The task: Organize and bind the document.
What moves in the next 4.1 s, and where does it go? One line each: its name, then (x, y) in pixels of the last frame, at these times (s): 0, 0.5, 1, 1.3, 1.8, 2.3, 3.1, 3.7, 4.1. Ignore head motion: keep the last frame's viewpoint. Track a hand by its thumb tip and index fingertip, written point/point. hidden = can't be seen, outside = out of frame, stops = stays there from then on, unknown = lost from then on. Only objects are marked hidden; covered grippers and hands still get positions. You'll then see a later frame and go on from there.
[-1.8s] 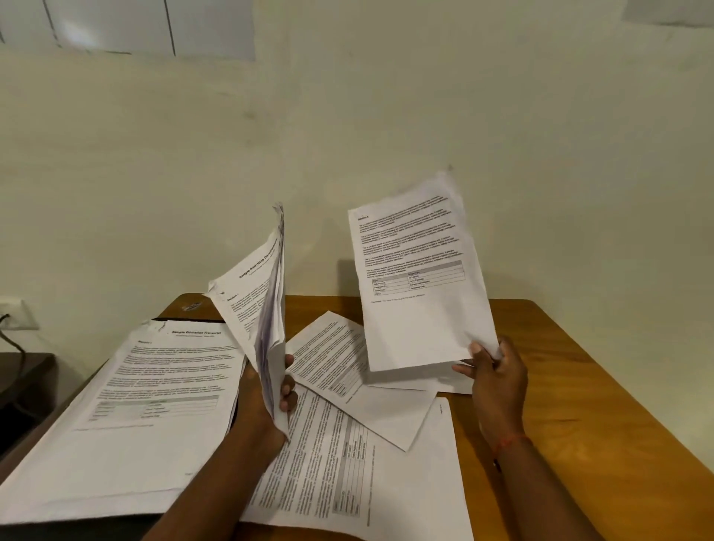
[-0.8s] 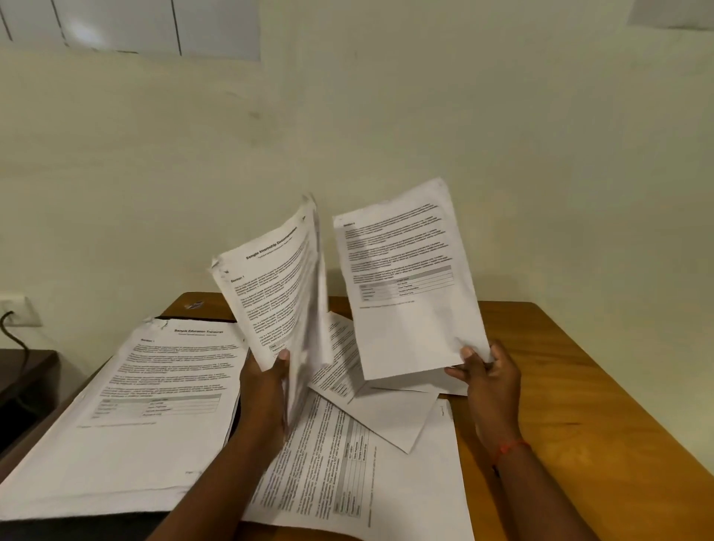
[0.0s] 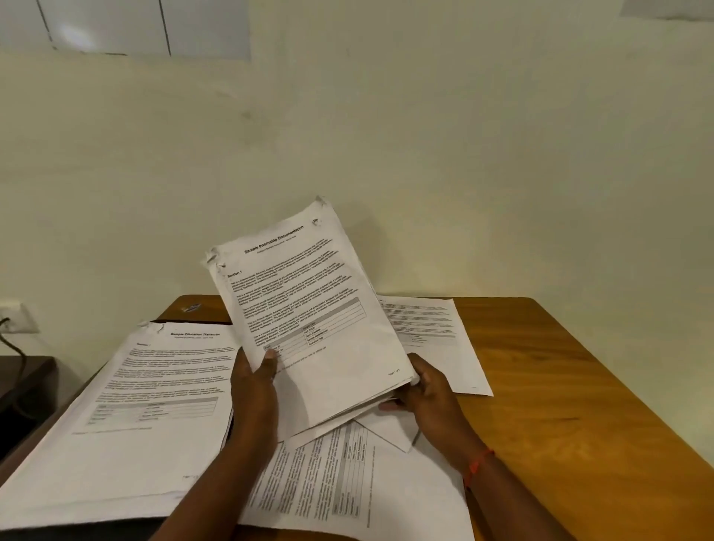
stack of printed pages: (309, 320) (359, 313) (366, 344) (370, 334) (369, 332) (324, 321) (288, 314) (278, 309) (332, 314)
printed sheet: (430, 340) (430, 340) (430, 340) (430, 340) (430, 340) (430, 340) (424, 319) (384, 291) (388, 272)
left hand: (271, 346)/(256, 328) (299, 347)/(269, 308) (299, 345)/(295, 326) (307, 347)/(295, 323) (318, 357)/(316, 344) (310, 360)/(305, 344) (297, 361)/(312, 361) (289, 354)/(293, 362) (303, 350)/(304, 334)
right hand: (394, 383)/(385, 363) (403, 364)/(408, 339) (406, 364)/(416, 335) (404, 366)/(410, 342) (396, 371)/(404, 348) (439, 366)/(471, 363) (456, 365)/(462, 351) (436, 357)/(443, 340) (414, 365)/(415, 345)

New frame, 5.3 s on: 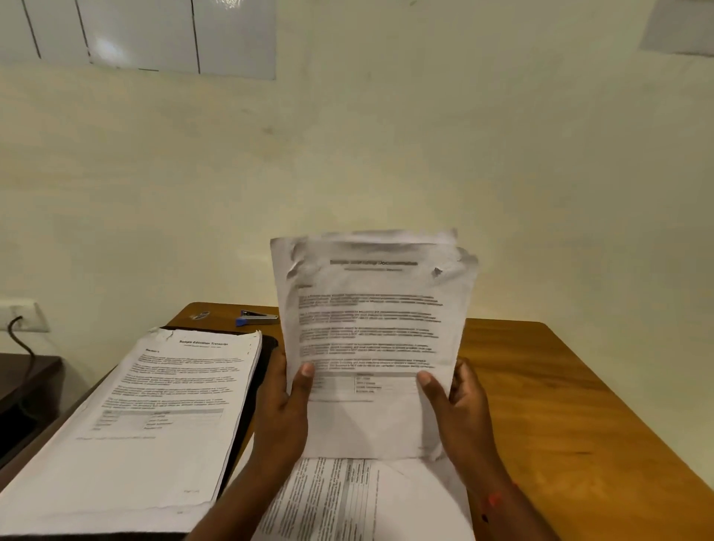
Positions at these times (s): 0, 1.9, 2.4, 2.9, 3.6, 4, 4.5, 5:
stack of printed pages: (371, 348) hidden hidden (256, 329) (329, 336) (366, 361) (382, 340) (375, 355)
printed sheet: hidden (376, 406) (388, 409) (399, 340) (424, 329) hidden hidden hidden
right hand: (421, 376)/(428, 359) (408, 408)/(437, 377) (429, 410)/(455, 401) (448, 371)/(455, 361) (439, 374)/(450, 358) (426, 372)/(399, 372) (413, 390)/(418, 369) (426, 378)/(432, 361)

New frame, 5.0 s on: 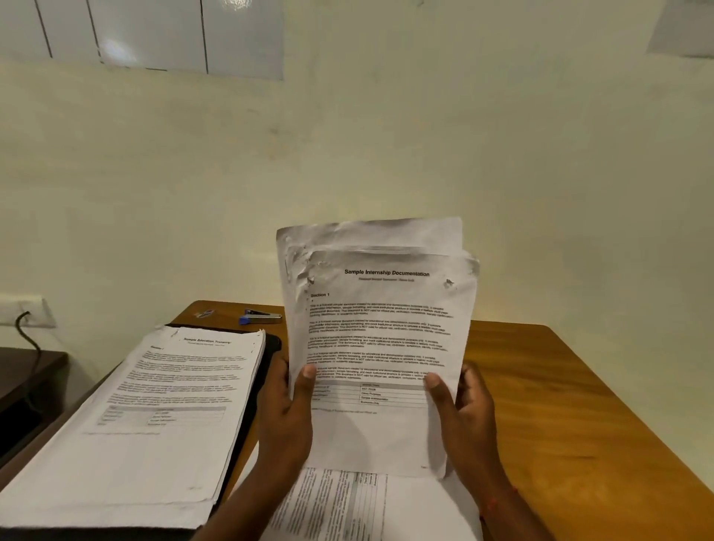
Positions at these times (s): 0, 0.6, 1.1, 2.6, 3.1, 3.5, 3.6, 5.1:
stack of printed pages: (379, 355) (380, 357) (378, 355) (275, 318) (277, 320) (279, 322) (281, 322) (383, 367)
printed sheet: (368, 502) (368, 502) (368, 502) (361, 480) (425, 365) (417, 350) (415, 346) hidden
left hand: (310, 364)/(309, 348) (317, 365)/(305, 340) (316, 361)/(309, 361) (282, 374)/(284, 373) unknown
right hand: (429, 379)/(436, 362) (421, 386)/(428, 357) (425, 384)/(429, 357) (385, 461)/(403, 411) (457, 377)/(464, 362) unknown

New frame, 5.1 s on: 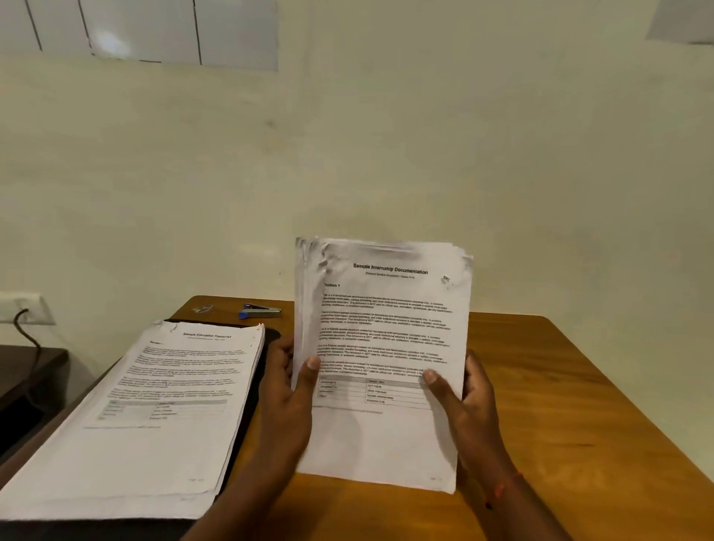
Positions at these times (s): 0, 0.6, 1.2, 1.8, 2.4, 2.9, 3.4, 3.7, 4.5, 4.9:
stack of printed pages: (382, 359) (386, 350) (376, 332) (372, 325) (376, 326) (368, 339) (376, 353) (377, 350) (379, 351) (378, 356)
left hand: (315, 356)/(307, 335) (306, 346)/(312, 335) (318, 356)/(317, 347) (331, 372)/(314, 349) (332, 392)/(312, 353) (308, 255)/(306, 248) (315, 243)/(307, 246) (308, 242)/(316, 263) (310, 240)/(321, 257) (311, 238)/(311, 226)
right hand: (427, 375)/(438, 348) (435, 366)/(450, 346) (411, 384)/(427, 361) (419, 405)/(424, 375) (421, 409)/(417, 376) (417, 420)/(404, 385) (445, 254)/(443, 260) (449, 249)/(445, 260) (449, 257)/(444, 260) (449, 261)/(441, 262)

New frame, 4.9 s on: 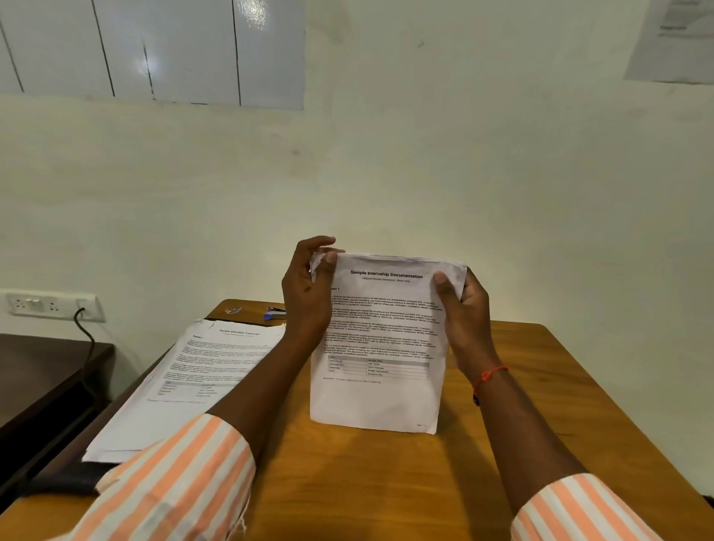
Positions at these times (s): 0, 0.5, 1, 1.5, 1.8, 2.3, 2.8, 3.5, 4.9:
stack of printed pages: (382, 346) (380, 345) (382, 341) (386, 341) (386, 338) (379, 363) (384, 402) (392, 370) (348, 440)
left hand: (330, 252)/(330, 243) (332, 272)/(327, 261) (340, 304)/(338, 298) (346, 364)/(338, 349) (349, 373)/(341, 353) (345, 404)/(334, 364) (342, 411)/(343, 402) (352, 355)/(346, 343) (322, 362)/(315, 356)
right hand: (439, 271)/(433, 272) (441, 273)/(435, 271) (423, 301)/(425, 291) (410, 378)/(415, 357) (419, 406)/(418, 377) (417, 430)/(413, 397) (419, 403)/(416, 381) (424, 394)/(427, 375) (399, 370)/(398, 368)

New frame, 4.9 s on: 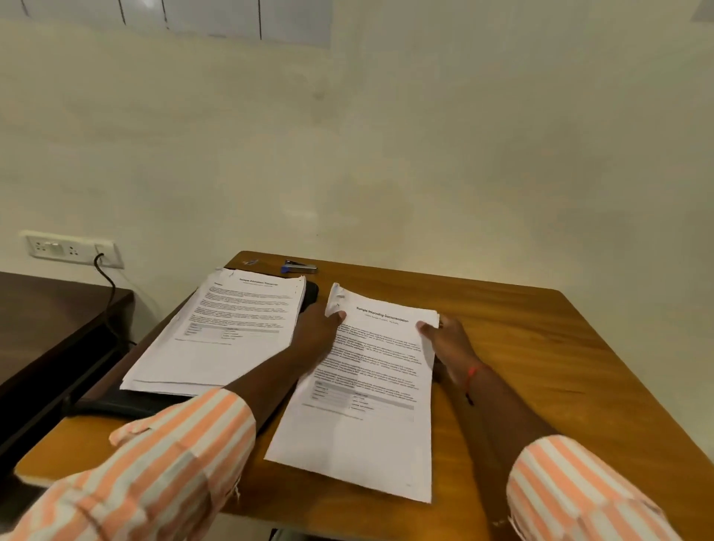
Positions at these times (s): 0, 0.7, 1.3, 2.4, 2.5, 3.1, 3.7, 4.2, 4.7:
small blue stapler: (298, 268) (293, 261) (337, 261) (339, 292) (339, 293) (340, 294) (342, 279) (301, 263) (296, 260)
right hand: (418, 323)/(416, 321) (302, 273)/(307, 264) (352, 269)/(348, 264) (346, 305)/(344, 289) (346, 304)/(344, 289) (349, 299)/(353, 293) (364, 285)/(365, 284) (324, 268)/(323, 265) (366, 272)/(365, 269)

